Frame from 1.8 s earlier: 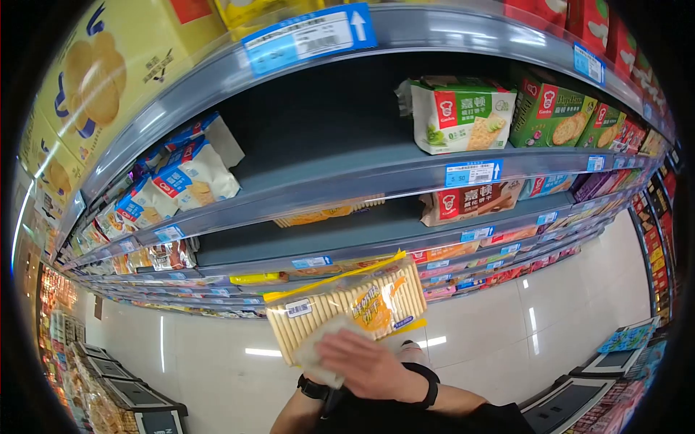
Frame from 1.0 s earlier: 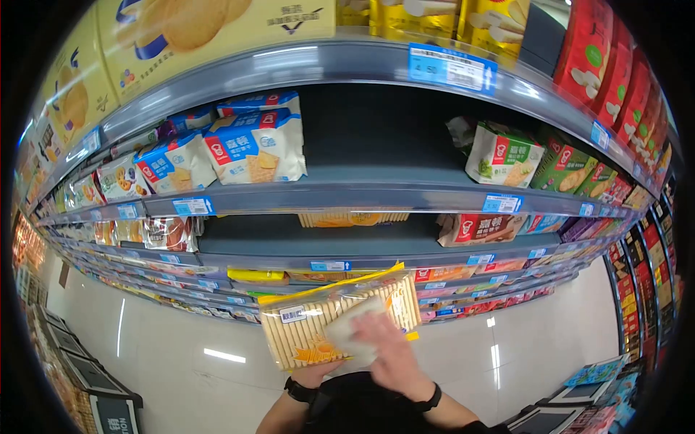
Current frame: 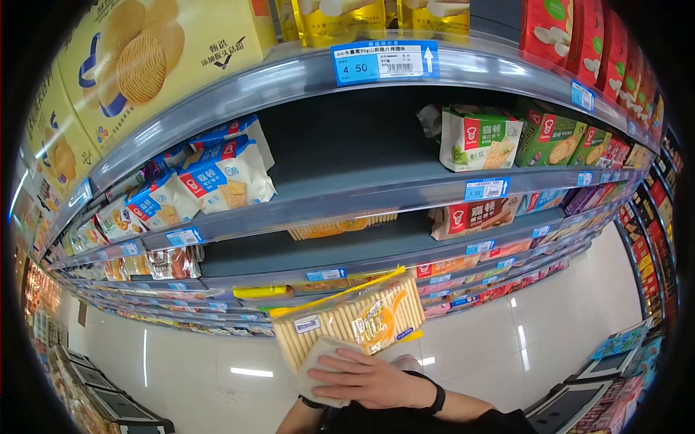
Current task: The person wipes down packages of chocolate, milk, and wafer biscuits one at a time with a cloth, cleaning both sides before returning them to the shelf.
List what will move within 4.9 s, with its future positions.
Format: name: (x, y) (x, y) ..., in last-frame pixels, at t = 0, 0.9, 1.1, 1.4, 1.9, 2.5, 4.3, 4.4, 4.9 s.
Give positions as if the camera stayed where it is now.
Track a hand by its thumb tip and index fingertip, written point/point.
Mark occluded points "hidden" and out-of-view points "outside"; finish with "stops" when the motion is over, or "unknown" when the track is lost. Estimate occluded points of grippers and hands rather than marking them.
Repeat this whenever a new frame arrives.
clear and yellow milk biscuit pack: (347, 321) (328, 318) (334, 335) (366, 331) (400, 320) (375, 336) (343, 331) (342, 323) (349, 328)
off-white cleaning cloth: (328, 370) (342, 335) (392, 303) (397, 303) (413, 293) (431, 280) (350, 335) (328, 375) (332, 337)
left hand: (351, 368)/(341, 339) (340, 356)/(332, 333) (328, 360)/(318, 333) (343, 341)/(344, 306) (352, 343)/(341, 314) (304, 335)/(321, 325) (319, 344)/(345, 332) (310, 348)/(334, 335) (306, 345)/(342, 332)
right hand: (360, 383)/(321, 382) (371, 352)/(339, 343) (395, 320)/(384, 303) (394, 316)/(388, 298) (392, 321)/(386, 299) (443, 304)/(427, 291) (366, 363)/(343, 338) (357, 395)/(320, 390) (351, 367)/(320, 352)

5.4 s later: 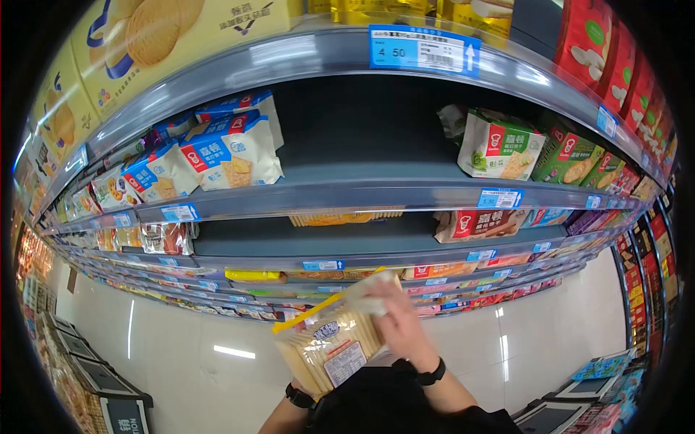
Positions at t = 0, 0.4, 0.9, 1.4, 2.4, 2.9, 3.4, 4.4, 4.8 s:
clear and yellow milk biscuit pack: (333, 339) (338, 344) (337, 318) (323, 311) (315, 308) (332, 313) (329, 322) (338, 345) (344, 323)
off-white cleaning cloth: (371, 295) (385, 286) (320, 352) (338, 323) (354, 343) (353, 325) (348, 333) (403, 319) (366, 336)
left hand: (297, 331)/(335, 326) (298, 333)/(332, 323) (301, 315)/(334, 304) (295, 318)/(326, 305) (288, 316)/(313, 297) (345, 353)/(332, 324) (338, 359)/(325, 325) (311, 343)/(316, 337) (323, 338)/(330, 295)
right hand: (381, 312)/(370, 298) (401, 294)/(393, 278) (349, 372)/(322, 360) (365, 340)/(348, 321) (376, 358)/(362, 344) (371, 349)/(350, 331) (359, 362)/(344, 350) (416, 330)/(407, 319) (361, 379)/(363, 342)

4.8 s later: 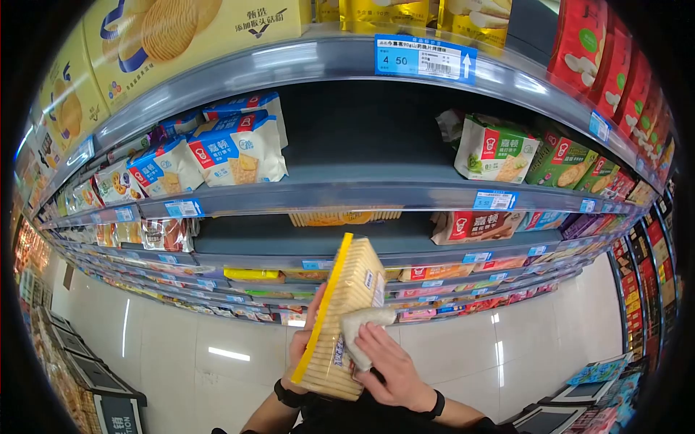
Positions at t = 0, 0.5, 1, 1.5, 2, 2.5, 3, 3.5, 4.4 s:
clear and yellow milk biscuit pack: (343, 318) (339, 298) (371, 306) (352, 285) (357, 246) (351, 232) (347, 233) stops
off-white cleaning cloth: (365, 331) (372, 304) (417, 301) (453, 297) (409, 288) (397, 271) (392, 274) (402, 298) (276, 344)
left hand: (323, 333)/(330, 291) (311, 320)/(289, 280) (315, 309)/(310, 285) (291, 293)/(294, 274) (310, 260)/(287, 237) (308, 244)/(294, 230) (312, 246)/(289, 228) (389, 307)/(373, 280) (270, 346)/(269, 337)
right hand: (359, 373)/(362, 336) (353, 368)/(377, 315) (429, 321)/(432, 282) (469, 288)/(465, 274) (413, 275)/(409, 266) (401, 255)/(399, 249) (393, 260)/(389, 254) (418, 279)/(409, 274) (287, 341)/(292, 334)

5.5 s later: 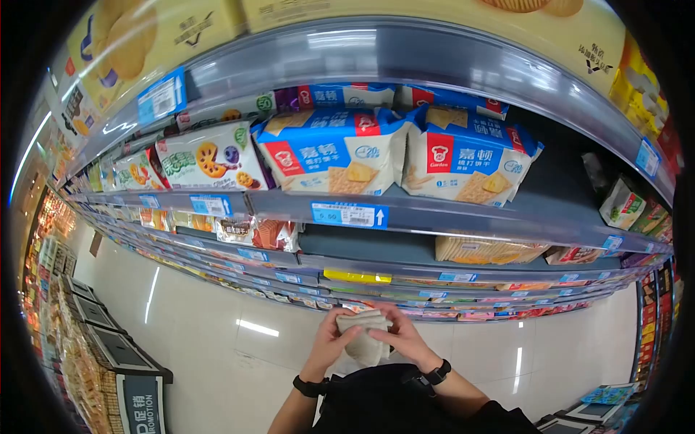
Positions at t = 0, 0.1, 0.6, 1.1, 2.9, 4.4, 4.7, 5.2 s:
off-white cleaning cloth: (364, 336) (364, 331) (342, 309) (286, 265) (223, 337) (227, 284) (190, 299) (270, 295)
brown and white wafer biscuit pack: (257, 233) (257, 233) (257, 233) (257, 233) (255, 319) (247, 302) (260, 296) (236, 303)
left hand: (361, 330)/(355, 314) (362, 320)/(355, 305) (329, 292)/(324, 278) (222, 244)/(209, 227) (228, 318)/(251, 314) (226, 290)/(242, 289) (229, 301)/(247, 298) (202, 288)/(217, 287)
right hand: (375, 327)/(377, 309) (373, 329)/(368, 313) (350, 297)/(350, 287) (287, 262)/(295, 250) (234, 358)/(223, 340) (226, 303)/(225, 279) (198, 317)/(188, 299) (262, 298)/(275, 283)

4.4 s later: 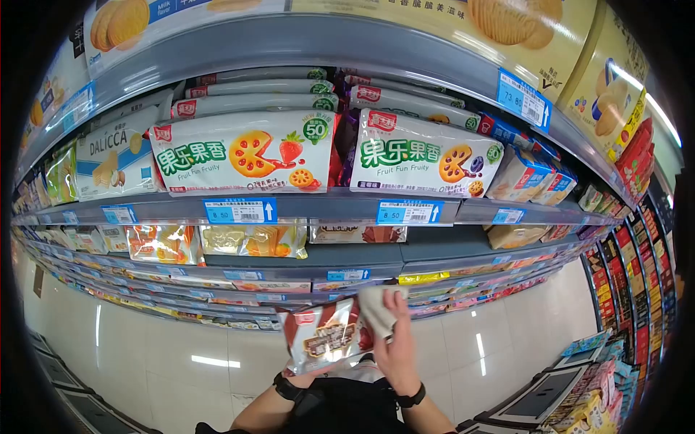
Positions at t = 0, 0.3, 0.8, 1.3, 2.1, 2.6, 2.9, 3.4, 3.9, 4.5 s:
off-white cleaning cloth: (379, 309) (320, 349) (418, 305) (431, 305) (422, 311) (431, 299) (416, 326) (406, 350) (407, 358) (425, 354)
brown and white wafer biscuit pack: (329, 333) (342, 322) (353, 333) (364, 318) (364, 326) (364, 324) (385, 320) (377, 328) (390, 335) (394, 334)
left hand: (309, 326)/(330, 318) (320, 337)/(335, 327) (314, 330)/(339, 322) (361, 351)/(365, 322) (365, 320)/(372, 311) (363, 314)/(375, 301) (371, 311)/(383, 303) (355, 328)/(363, 318) (374, 335)/(380, 321) (371, 327)/(381, 318)
right hand: (376, 332)/(382, 303) (340, 367)/(326, 350) (414, 311)/(416, 292) (426, 313)/(431, 301) (428, 325)/(428, 309) (441, 318)/(438, 297) (432, 343)/(428, 329) (423, 362)/(418, 356) (425, 370)/(422, 360) (435, 369)/(435, 359)

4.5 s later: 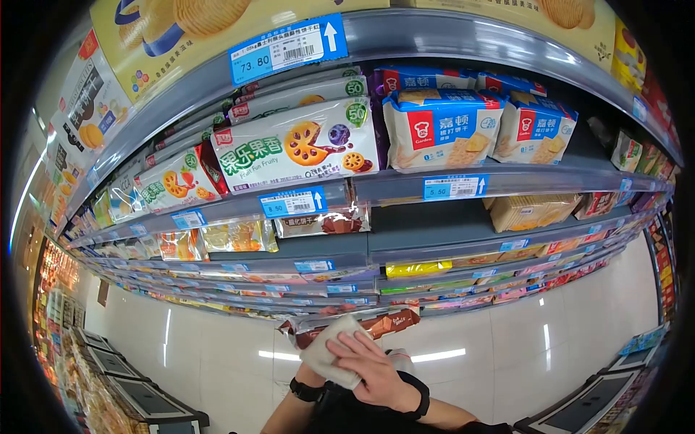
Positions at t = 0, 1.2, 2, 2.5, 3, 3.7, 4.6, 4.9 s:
off-white cleaning cloth: (335, 350) (315, 298) (308, 288) (242, 295) (238, 300) (275, 288) (276, 280) (309, 278)
brown and white wafer biscuit pack: (354, 328) (307, 293) (282, 280) (293, 286) (294, 293) (276, 288) (284, 298) (280, 297)
left hand: (319, 317)/(330, 309) (292, 293)/(308, 283) (283, 309)/(288, 281) (289, 313)/(295, 292) (280, 319)/(292, 301) (274, 315)/(282, 287) (289, 314)/(291, 297) (277, 311)/(284, 296)
right hand: (351, 371)/(339, 358) (326, 316)/(316, 304) (319, 296)/(312, 277) (261, 314)/(245, 296) (253, 321)/(238, 304) (283, 311)/(273, 294) (285, 300)/(278, 275) (316, 298)/(306, 278)

